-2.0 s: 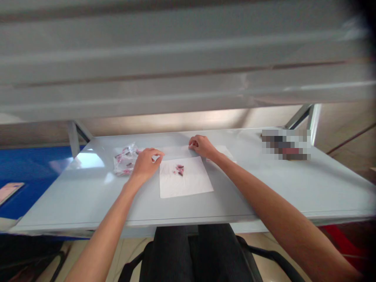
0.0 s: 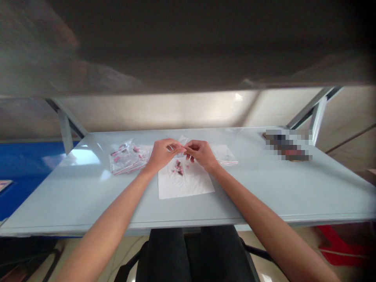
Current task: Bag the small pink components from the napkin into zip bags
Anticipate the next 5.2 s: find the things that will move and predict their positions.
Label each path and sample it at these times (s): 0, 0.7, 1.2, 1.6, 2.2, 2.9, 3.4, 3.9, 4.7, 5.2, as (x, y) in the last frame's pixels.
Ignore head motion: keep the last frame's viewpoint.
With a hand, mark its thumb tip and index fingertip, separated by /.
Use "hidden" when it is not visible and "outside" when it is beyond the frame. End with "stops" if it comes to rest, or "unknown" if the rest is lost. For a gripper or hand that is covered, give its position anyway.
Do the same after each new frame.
small clear zip bag: (182, 146) (184, 148) (184, 146) (181, 151) (179, 155) (182, 152) (183, 153) (189, 150) (185, 150) (201, 140)
left hand: (184, 147)/(183, 146) (179, 149)/(179, 153) (176, 141)/(176, 139) (175, 147)/(173, 144) (174, 150)/(173, 148) (176, 156)/(175, 145) (198, 197)/(202, 191) (195, 198)/(200, 206) (177, 163)/(177, 162) (166, 164)/(168, 159)
right hand: (182, 146)/(184, 153) (189, 151)/(192, 152) (191, 143)/(191, 139) (186, 154)/(188, 151) (184, 162)/(189, 159) (186, 163)/(188, 161) (187, 163)/(190, 161) (191, 159)/(193, 159) (189, 161)/(188, 159) (202, 152)/(202, 149)

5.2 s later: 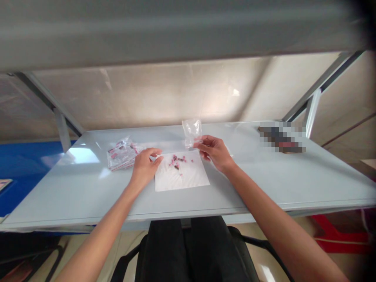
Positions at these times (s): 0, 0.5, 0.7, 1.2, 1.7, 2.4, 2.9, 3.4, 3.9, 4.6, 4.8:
small clear zip bag: (192, 132) (209, 140) stops
small clear zip bag: hidden hidden hidden hidden hidden hidden hidden (122, 151) (141, 143) (179, 143) (179, 145)
left hand: (162, 158)/(163, 154) (160, 162)/(159, 164) (161, 159)/(160, 159) (162, 166)/(156, 155) (162, 164)/(159, 158) (164, 162)/(163, 161) (161, 164)/(160, 164) (129, 164)/(131, 155) (147, 134)/(146, 134) (182, 145)/(181, 148) (179, 145)/(179, 151)
right hand: (195, 146)/(196, 143) (202, 158)/(205, 156) (197, 162)/(199, 163) (198, 160)/(194, 161) (198, 161)/(194, 160) (198, 157)/(194, 157) (199, 155)/(196, 156) (213, 150)/(208, 144) (176, 143)/(174, 145) (182, 140)/(182, 146) (182, 141)/(183, 147)

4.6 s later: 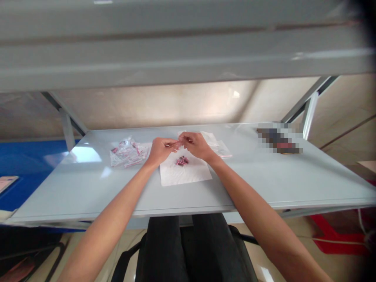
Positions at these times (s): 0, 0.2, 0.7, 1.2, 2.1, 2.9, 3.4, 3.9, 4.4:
small clear zip bag: (179, 143) (179, 145) (179, 142) (180, 135) (180, 143) (181, 143) (182, 141) (211, 140) (211, 140)
left hand: (182, 144)/(182, 148) (180, 145)/(180, 150) (174, 144)/(173, 149) (174, 138)/(176, 140) (174, 144)/(174, 142) (175, 143)/(173, 136) (180, 151)/(177, 145) (140, 144)/(141, 140) (133, 149)/(131, 142)
right hand: (182, 140)/(182, 146) (182, 141)/(183, 147) (181, 142)/(182, 136) (187, 133)/(192, 132) (187, 152)/(189, 151) (187, 152)/(190, 156) (189, 149)/(191, 153) (222, 135)/(224, 132) (212, 136)/(210, 134)

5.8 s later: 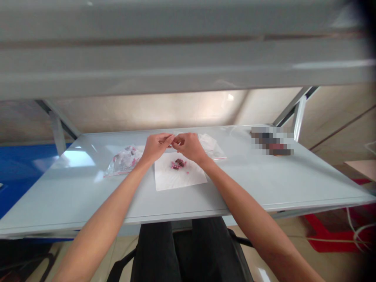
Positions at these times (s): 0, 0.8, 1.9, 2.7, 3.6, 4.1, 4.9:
small clear zip bag: (173, 144) (171, 147) (171, 148) (166, 145) (169, 151) (171, 149) (172, 151)
left hand: (175, 137)/(176, 139) (171, 143)/(172, 147) (174, 146)/(173, 153) (165, 146)/(164, 144) (167, 146)/(166, 142) (168, 162)/(167, 159) (171, 164)/(170, 159)
right hand: (175, 143)/(174, 147) (177, 144)/(177, 150) (178, 144)/(177, 139) (177, 149)/(179, 145) (180, 156)/(180, 153) (182, 154)/(183, 157) (182, 156)/(184, 158)

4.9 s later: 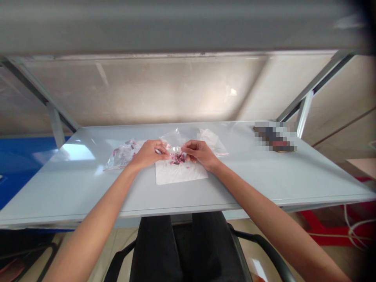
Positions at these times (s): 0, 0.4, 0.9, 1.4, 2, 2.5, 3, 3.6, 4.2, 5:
small clear zip bag: (173, 143) (172, 142) (207, 131) (210, 140) (222, 141) stops
small clear zip bag: hidden hidden (104, 165) (103, 161) (96, 166) (164, 137) (169, 140) (177, 143) (173, 143) (173, 137)
left hand: (171, 158)/(170, 153) (172, 156)/(170, 152) (139, 154)/(137, 148) (110, 159)/(108, 156) (100, 160)/(97, 161) (166, 129)/(162, 133) (168, 131)/(165, 139) (179, 141)/(180, 143) (168, 139)/(170, 141) (168, 136)/(167, 133)
right hand: (182, 150)/(184, 152) (181, 150)/(183, 153) (217, 130)/(217, 129) (208, 145)/(205, 144) (211, 134)/(207, 134) (171, 142)/(171, 142) (178, 136)/(177, 138) (176, 135)/(180, 142) (180, 140)/(181, 145) (182, 134)/(180, 138)

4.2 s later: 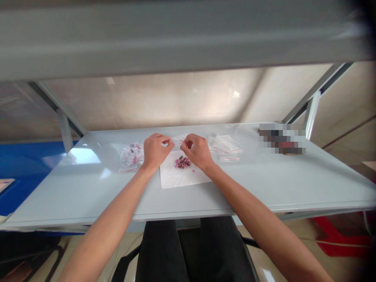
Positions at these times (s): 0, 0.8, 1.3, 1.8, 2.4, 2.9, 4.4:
small clear zip bag: (177, 146) (177, 140) (176, 142) (174, 141) (176, 143) (176, 143) (222, 141)
left hand: (173, 142)/(175, 144) (173, 139)/(172, 136) (171, 146)/(170, 139) (170, 138)/(167, 134) (170, 141)/(169, 137) (170, 141)/(170, 137) (138, 137)/(134, 131)
right hand: (184, 144)/(186, 148) (187, 137)/(185, 141) (186, 146)/(184, 143) (184, 153)/(184, 149) (184, 154)/(184, 155) (184, 155)/(183, 156) (210, 123)/(207, 128)

